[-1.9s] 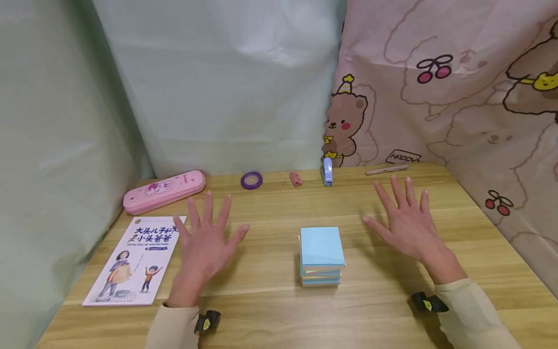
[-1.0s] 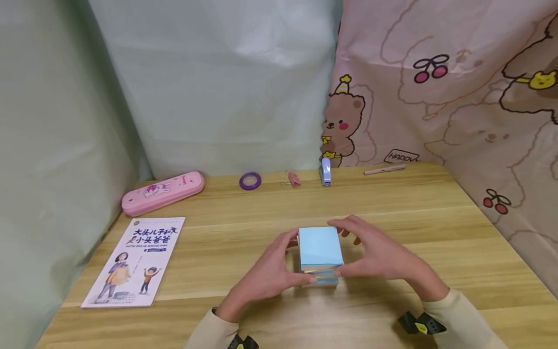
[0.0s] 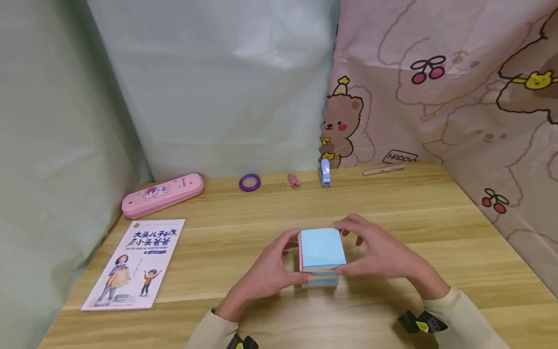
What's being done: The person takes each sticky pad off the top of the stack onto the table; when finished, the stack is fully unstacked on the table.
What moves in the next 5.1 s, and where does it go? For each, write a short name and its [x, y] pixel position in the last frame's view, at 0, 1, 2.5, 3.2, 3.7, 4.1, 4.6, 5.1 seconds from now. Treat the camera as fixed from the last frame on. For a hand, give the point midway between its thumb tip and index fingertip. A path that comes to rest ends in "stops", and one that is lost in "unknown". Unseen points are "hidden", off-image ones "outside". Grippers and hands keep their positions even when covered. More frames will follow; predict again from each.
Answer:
blue sticky pad: [323, 247] [290, 192] [259, 208] [254, 209] stops
right hand: [322, 249] [292, 194] [259, 206] [255, 211] [254, 209] [268, 194] [304, 207] [321, 245]

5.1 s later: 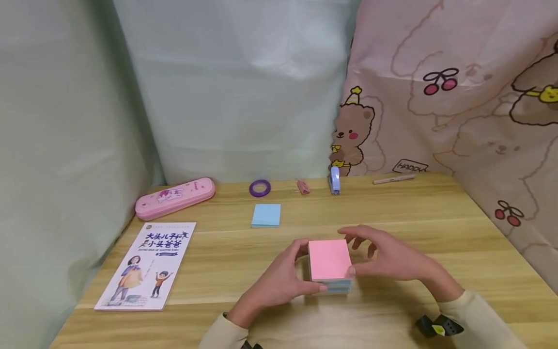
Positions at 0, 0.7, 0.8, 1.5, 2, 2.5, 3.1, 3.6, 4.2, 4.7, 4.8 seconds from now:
pink sticky pad: [330, 259] [330, 259] [331, 259] [332, 259] [331, 259] [332, 259] [331, 260] [332, 259] [336, 236] [330, 212] [328, 211]
right hand: [334, 250] [331, 264] [331, 264] [330, 264] [330, 264] [330, 264] [331, 265] [331, 261] [335, 240] [329, 216] [328, 214]

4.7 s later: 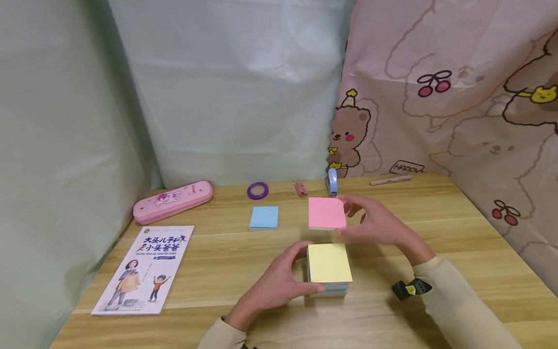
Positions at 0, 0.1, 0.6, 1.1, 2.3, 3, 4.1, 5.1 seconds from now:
pink sticky pad: [327, 213] [325, 212] [310, 207] [300, 211] [298, 215] stops
right hand: [327, 217] [325, 215] [310, 209] [301, 211] [296, 217] [295, 216] [303, 205] [322, 204]

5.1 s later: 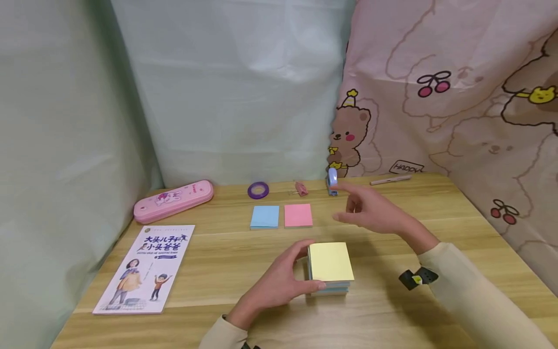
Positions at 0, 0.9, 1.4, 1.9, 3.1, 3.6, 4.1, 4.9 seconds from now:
yellow sticky pad: [331, 262] [331, 261] [331, 261] [331, 261] [332, 261] [332, 260] [338, 245] [335, 212]
right hand: [323, 203] [329, 261] [326, 266] [326, 265] [328, 264] [328, 262] [336, 247] [333, 212]

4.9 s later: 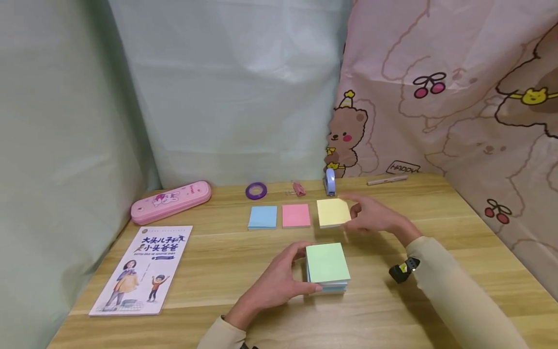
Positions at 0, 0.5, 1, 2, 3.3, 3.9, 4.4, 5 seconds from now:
right hand: [331, 212] [325, 212] [325, 212] [324, 213] [335, 221] [328, 254] [327, 264] [327, 267]

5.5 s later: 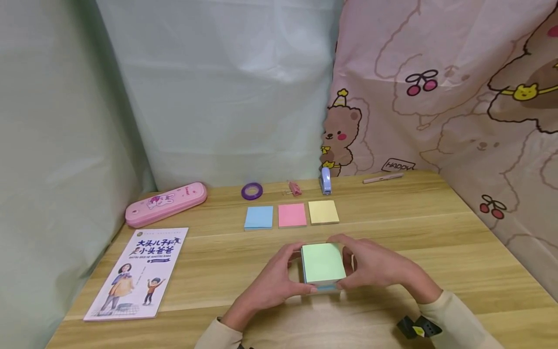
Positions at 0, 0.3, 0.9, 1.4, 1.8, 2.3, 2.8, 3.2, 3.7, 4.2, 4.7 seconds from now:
green sticky pad: [323, 263] [323, 262] [324, 261] [327, 259] [333, 249] [341, 235] [355, 216] [359, 207] [357, 208] stops
right hand: [322, 266] [322, 265] [323, 264] [327, 259] [333, 249] [341, 235] [355, 216] [358, 208] [355, 208] stops

